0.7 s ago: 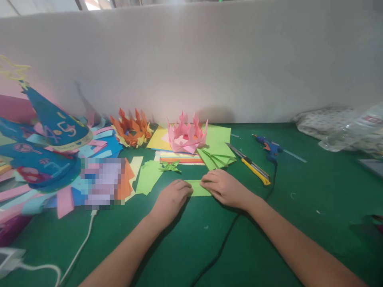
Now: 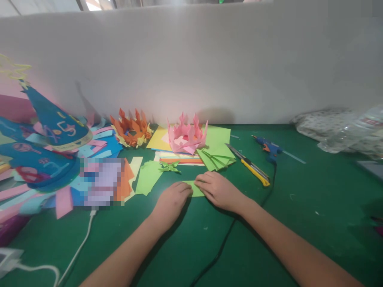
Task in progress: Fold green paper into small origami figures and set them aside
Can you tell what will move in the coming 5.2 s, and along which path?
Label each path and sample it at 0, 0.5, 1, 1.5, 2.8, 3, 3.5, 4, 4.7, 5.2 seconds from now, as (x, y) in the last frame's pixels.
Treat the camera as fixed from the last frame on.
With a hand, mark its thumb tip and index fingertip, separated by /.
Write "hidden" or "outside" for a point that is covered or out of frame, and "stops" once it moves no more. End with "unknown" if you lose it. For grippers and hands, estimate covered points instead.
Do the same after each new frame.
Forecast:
folded green paper: (196, 189) (194, 190) (196, 189) (198, 189) (192, 189) (192, 191) (196, 197) (201, 202) (200, 203) (201, 205)
left hand: (189, 194)/(194, 194) (180, 205)/(193, 192) (183, 203)/(192, 193) (194, 190)/(192, 192) (197, 186)/(193, 182) (193, 184)/(193, 183) (192, 183)/(194, 192) (195, 186)/(194, 196) (195, 186)/(193, 197) (196, 187)/(197, 188)
right hand: (201, 188)/(194, 187) (195, 186)/(182, 184) (215, 182)/(201, 183) (210, 183)/(202, 175) (196, 195)/(206, 204) (196, 197)/(205, 205) (195, 199)/(203, 205) (196, 199)/(200, 204) (195, 200)/(202, 205) (195, 203)/(197, 205)

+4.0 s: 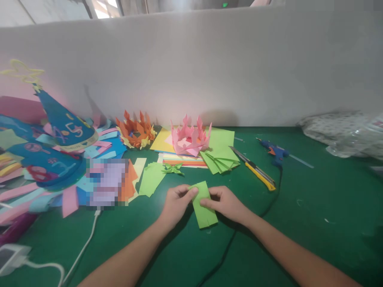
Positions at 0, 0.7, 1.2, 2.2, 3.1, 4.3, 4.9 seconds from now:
folded green paper: (204, 205) (204, 206) (204, 208) (202, 210) (201, 214) (191, 212) (190, 198)
left hand: (199, 188)/(197, 199) (198, 189)/(196, 200) (199, 190)/(200, 191) (197, 188)/(189, 183) (201, 192)/(190, 185) (189, 189)/(197, 191) (187, 181)/(188, 180)
right hand: (199, 202)/(203, 207) (198, 203)/(205, 208) (198, 205)/(200, 208) (200, 199)/(210, 209) (201, 193)/(206, 199) (194, 212)/(184, 208) (210, 196)/(197, 188)

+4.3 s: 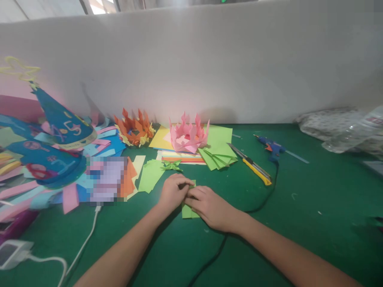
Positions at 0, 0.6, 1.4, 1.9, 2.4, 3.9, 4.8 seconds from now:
folded green paper: (189, 206) (188, 193) (196, 190) (197, 190) (194, 188) (198, 186) (200, 188)
left hand: (188, 184)/(196, 187) (186, 176)/(186, 176) (192, 183)/(196, 183) (196, 187)/(199, 185) (192, 184)/(193, 177) (197, 187)/(191, 189) (194, 181)/(195, 182)
right hand: (192, 207)/(182, 203) (208, 191)/(195, 183) (196, 195)/(195, 197) (197, 193)/(207, 192) (200, 190)/(204, 187) (202, 183)/(205, 185) (199, 193)/(203, 193)

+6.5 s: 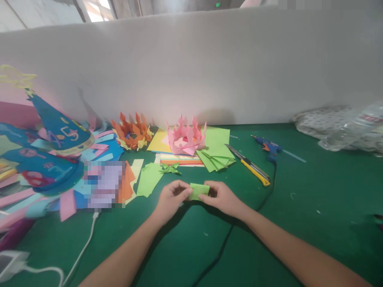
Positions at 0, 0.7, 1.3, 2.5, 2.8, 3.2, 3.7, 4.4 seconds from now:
folded green paper: (199, 191) (206, 208) (203, 203) (200, 200) (201, 199) (198, 198) (193, 187) (195, 195)
left hand: (194, 189)/(189, 190) (201, 198)/(198, 203) (198, 194)/(195, 192) (196, 194)/(202, 195) (194, 194)/(201, 195) (191, 198)/(198, 190) (190, 190)/(185, 177) (193, 195)/(197, 195)
right hand: (199, 196)/(208, 197) (199, 191)/(204, 196) (200, 188)/(201, 193) (200, 191)/(198, 193) (209, 191)/(209, 196) (208, 195)/(203, 187) (205, 196)/(199, 194) (205, 204)/(199, 204)

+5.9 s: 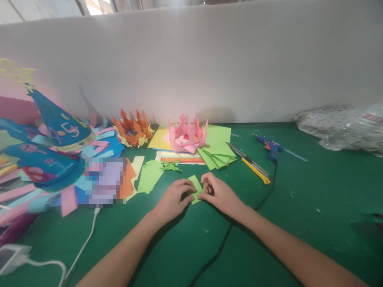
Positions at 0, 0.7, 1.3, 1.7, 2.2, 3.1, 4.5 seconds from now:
folded green paper: (195, 189) (196, 190) (196, 188) (197, 190) (198, 190) (202, 197) (202, 198)
left hand: (194, 196)/(198, 194) (194, 195)/(197, 199) (194, 196)/(196, 200) (194, 196)/(196, 200) (195, 198)/(196, 187) (198, 200)/(201, 193) (200, 201)/(199, 199)
right hand: (200, 195)/(202, 186) (203, 192)/(206, 188) (192, 201)/(200, 197) (209, 192)/(213, 187) (202, 186)/(199, 169) (203, 184)/(200, 187) (207, 196)/(201, 201)

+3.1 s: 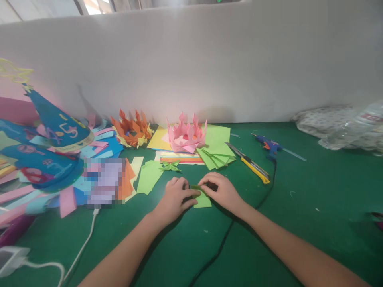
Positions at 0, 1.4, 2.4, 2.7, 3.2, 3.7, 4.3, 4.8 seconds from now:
left hand: (198, 200)/(200, 193) (200, 202)/(198, 199) (198, 199)/(197, 202) (199, 199)/(197, 202) (198, 198)/(199, 199) (197, 199)/(195, 198) (198, 203)/(195, 188) (203, 203)/(198, 202)
right hand: (203, 185)/(199, 187) (206, 197)/(200, 201) (203, 205)/(201, 194) (204, 206)/(201, 195) (204, 198)/(203, 192) (209, 191)/(212, 195) (203, 197)/(198, 186) (211, 179)/(210, 176)

